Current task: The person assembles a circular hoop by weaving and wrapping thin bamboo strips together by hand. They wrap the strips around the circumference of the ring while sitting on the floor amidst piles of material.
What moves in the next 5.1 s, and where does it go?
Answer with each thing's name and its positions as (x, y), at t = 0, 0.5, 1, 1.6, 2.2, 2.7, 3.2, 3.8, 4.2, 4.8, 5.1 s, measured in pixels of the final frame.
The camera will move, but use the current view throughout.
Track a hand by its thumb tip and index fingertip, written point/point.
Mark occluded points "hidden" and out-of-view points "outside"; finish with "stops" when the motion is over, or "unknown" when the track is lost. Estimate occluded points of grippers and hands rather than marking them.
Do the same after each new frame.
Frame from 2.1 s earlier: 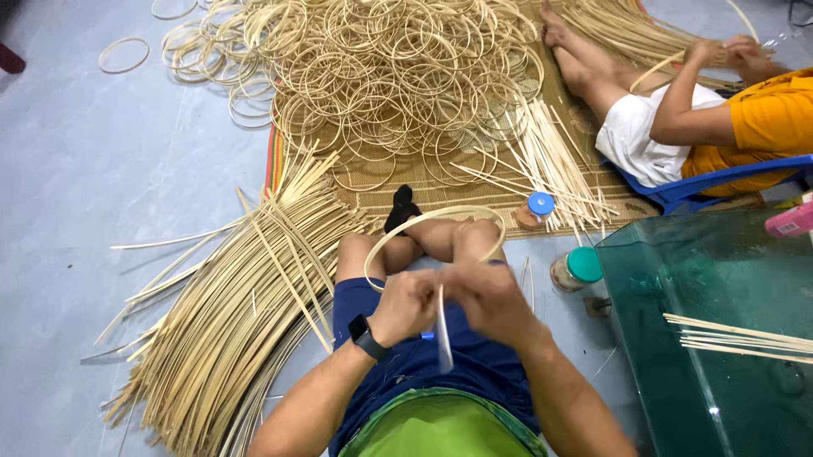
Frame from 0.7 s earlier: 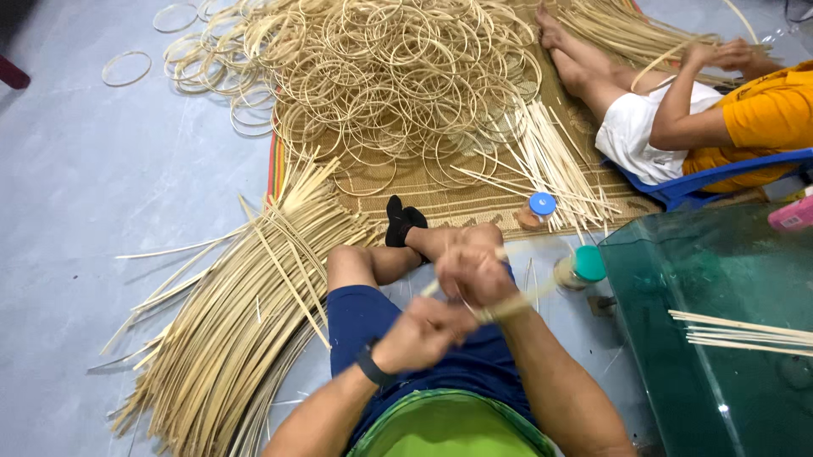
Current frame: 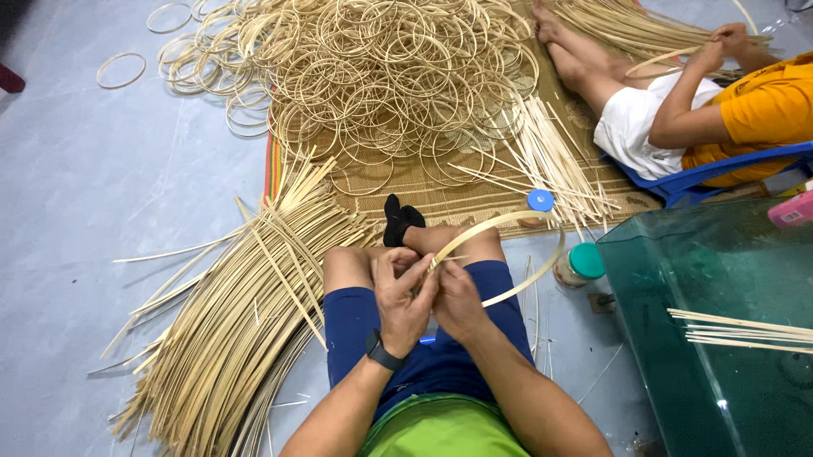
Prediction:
bamboo hoop: (498, 260) (463, 350) (465, 362) (460, 370) (409, 314) (411, 329) (403, 351) (442, 278) (442, 278) (436, 284) (437, 286)
thin pale binding strip: (447, 259) (427, 270) (433, 273) (440, 276) (452, 283) hidden hidden (417, 254) (417, 262) (410, 269) (414, 270)
left hand: (434, 267)/(429, 253) (422, 273)/(430, 267) (446, 277)/(444, 271) (437, 279)/(439, 277) (432, 270)/(441, 271) (443, 278)/(450, 278) (439, 275)/(430, 297) (409, 262)/(412, 251) (409, 267)/(415, 250) (410, 273)/(415, 257) (408, 272)/(412, 259)
right hand: (434, 267)/(424, 264) (437, 257)/(437, 254) (450, 244)/(455, 243) (454, 271)/(447, 267) (462, 281)/(448, 277) (458, 272)/(465, 272) (449, 300)/(446, 299) (436, 263)/(425, 277) (422, 266)/(416, 281) (419, 273)/(419, 289) (423, 273)/(422, 289)

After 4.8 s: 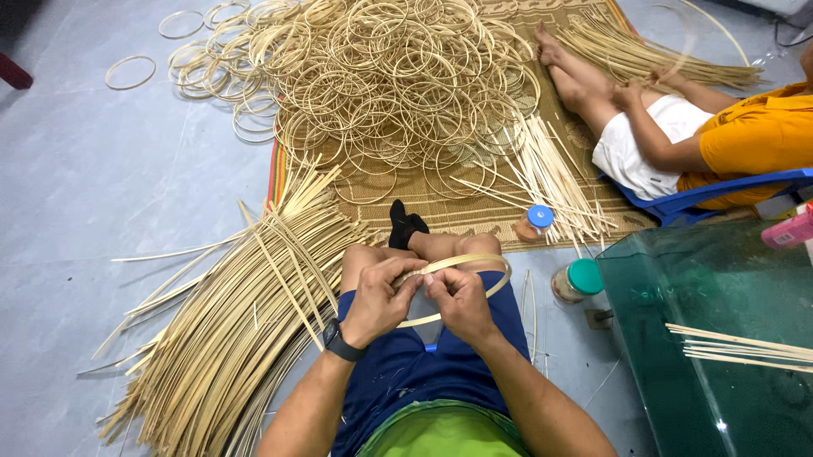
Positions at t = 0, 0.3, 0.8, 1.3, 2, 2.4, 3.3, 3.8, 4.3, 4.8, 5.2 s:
bamboo hoop: (445, 291) (445, 293) (456, 300) (452, 331) (455, 341) (455, 326) (432, 252) (421, 250) (392, 252) hidden hidden
left hand: (419, 279)/(425, 264) (417, 278)/(421, 266) (411, 266)/(408, 275) (417, 270)/(418, 289) (407, 241)/(404, 289) (410, 259)/(415, 284) (349, 239)/(360, 258) (346, 206)/(351, 225) (317, 232)/(329, 246) (335, 322)/(316, 335) (323, 331)/(320, 337)
right hand: (427, 280)/(427, 295) (431, 279)/(430, 296) (414, 271)/(426, 277) (423, 293)/(431, 253) (411, 285)/(435, 281) (435, 268)/(447, 260) (498, 223)/(482, 229) (494, 208)/(470, 219) (455, 219)/(447, 219) (456, 241)/(454, 237) (474, 279)/(472, 274)

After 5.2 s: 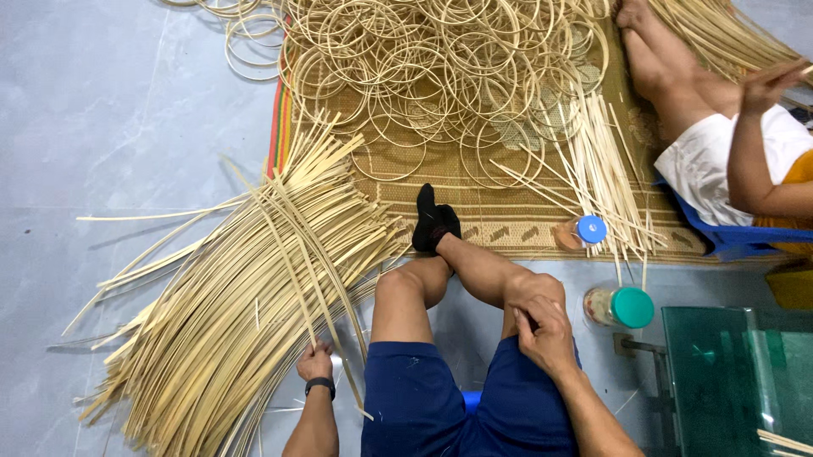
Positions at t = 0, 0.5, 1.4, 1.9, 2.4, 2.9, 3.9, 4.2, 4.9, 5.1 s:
flat bamboo strip: hidden (313, 332) (540, 374) (490, 424) (455, 402) (446, 409) (560, 259) (561, 271) (551, 282) (529, 282)
left hand: (328, 328)/(324, 329) (311, 369)/(313, 364) (258, 413)/(251, 405) (190, 362)/(202, 350) (445, 338)/(441, 350) (461, 383)/(446, 390) (496, 324)/(510, 323) (498, 320)/(508, 319) (502, 329)/(510, 326) (492, 327)/(501, 326)
right hand: (517, 310)/(515, 304) (524, 297)/(519, 286) (812, 340)/outside (763, 308)/(788, 293) (523, 391)/(490, 410) (493, 411)/(494, 382) (771, 436)/(772, 423) (782, 449)/(783, 445) (772, 439)/(773, 440) (740, 410)/(734, 402)

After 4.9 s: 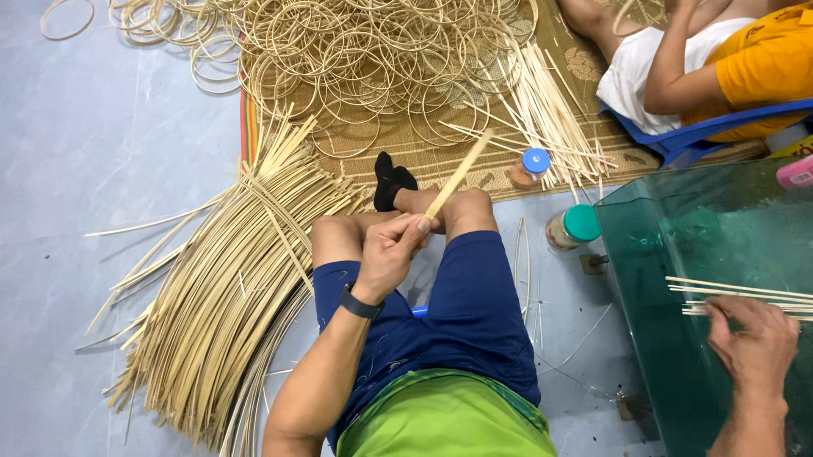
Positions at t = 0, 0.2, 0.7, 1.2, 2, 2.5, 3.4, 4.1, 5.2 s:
flat bamboo strip: (457, 178) (442, 184) (455, 173) (497, 217) (411, 230) (458, 243) (482, 276) (430, 212) (494, 279)
thin pale binding strip: (750, 312) (720, 296) (572, 277) (549, 242) (393, 224) (408, 214) (424, 236) (377, 344) (439, 247)
left hand: (424, 223)/(435, 224) (417, 225)/(429, 228) (436, 231)/(446, 226) (453, 256)/(462, 261) (387, 244)/(398, 249) (419, 279)/(426, 273) (451, 326)/(459, 325) (387, 273)/(399, 280) (448, 326)/(455, 330)
right hand: (713, 308)/(715, 309) (661, 274)/(655, 269) (460, 227)/(463, 228) (449, 220)/(453, 219) (432, 295)/(434, 294) (412, 218)/(406, 221) (396, 230)/(386, 246) (427, 273)/(421, 272) (407, 264)/(404, 273)

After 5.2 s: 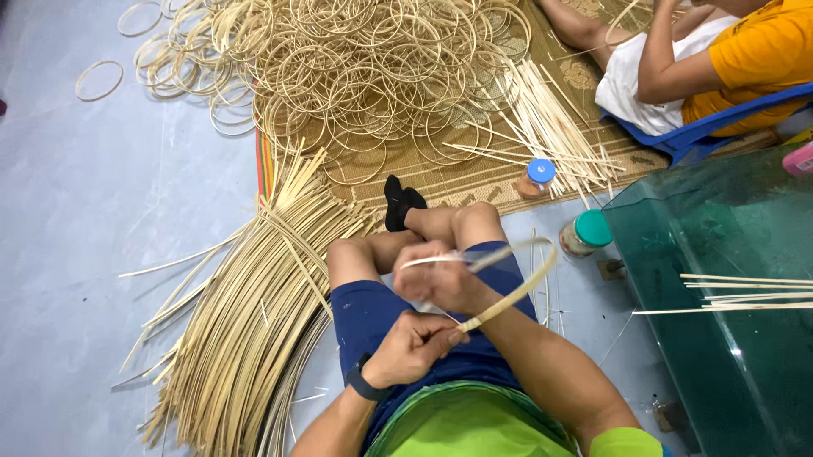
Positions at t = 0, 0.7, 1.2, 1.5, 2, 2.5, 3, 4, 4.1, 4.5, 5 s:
flat bamboo strip: (495, 286) (430, 201) (466, 228) (430, 308) (381, 340) (411, 365) (402, 358) (436, 267) (435, 263) (367, 184) (408, 243)
thin pale binding strip: (438, 259) (462, 226) (428, 211) (435, 235) (414, 320) (345, 267) (366, 260) (424, 356) (432, 353) (455, 285) (479, 261)
left hand: (455, 336)/(461, 339) (405, 255)/(396, 235) (413, 262)/(405, 242) (412, 278)/(415, 275) (406, 271)/(413, 269) (400, 274)/(410, 287) (404, 266)/(401, 279) (397, 249)/(400, 241) (398, 249)/(401, 241) (396, 265)/(395, 266) (375, 251)/(378, 240)
right hand: (409, 278)/(407, 287) (415, 240)/(407, 244) (405, 241)/(396, 248) (407, 270)/(412, 265) (418, 259)/(424, 257) (413, 286)/(423, 275) (421, 288)/(414, 274) (414, 341)/(433, 344) (420, 335)/(444, 342) (469, 322)/(482, 335) (498, 234)/(507, 218)

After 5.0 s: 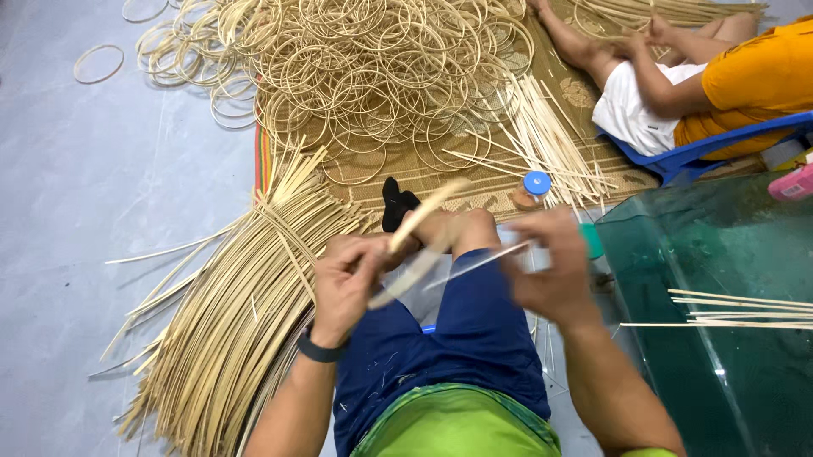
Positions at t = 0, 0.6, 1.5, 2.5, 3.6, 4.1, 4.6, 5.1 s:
flat bamboo strip: (413, 244) (454, 327) (440, 244) (398, 308) hidden hidden hidden hidden
thin pale binding strip: (483, 264) (420, 271) (523, 229) (469, 246) (469, 263) (512, 244) (673, 235) (657, 240)
flat bamboo strip: hidden hidden hidden hidden hidden (293, 326) (470, 274) (517, 286)
left hand: (380, 249)/(383, 239) (401, 224)/(411, 285) (345, 215)/(355, 240) (320, 269)/(339, 280) (339, 293)/(336, 296) (302, 312)/(308, 318) (295, 341)/(294, 339) (232, 330)/(233, 318)
right hand: (503, 239)/(513, 224) (403, 281)/(423, 261) (519, 201)/(494, 209) (431, 240)/(441, 247) (466, 262)/(470, 261) (500, 229)/(486, 239) (655, 210)/(680, 192) (702, 210)/(736, 196)

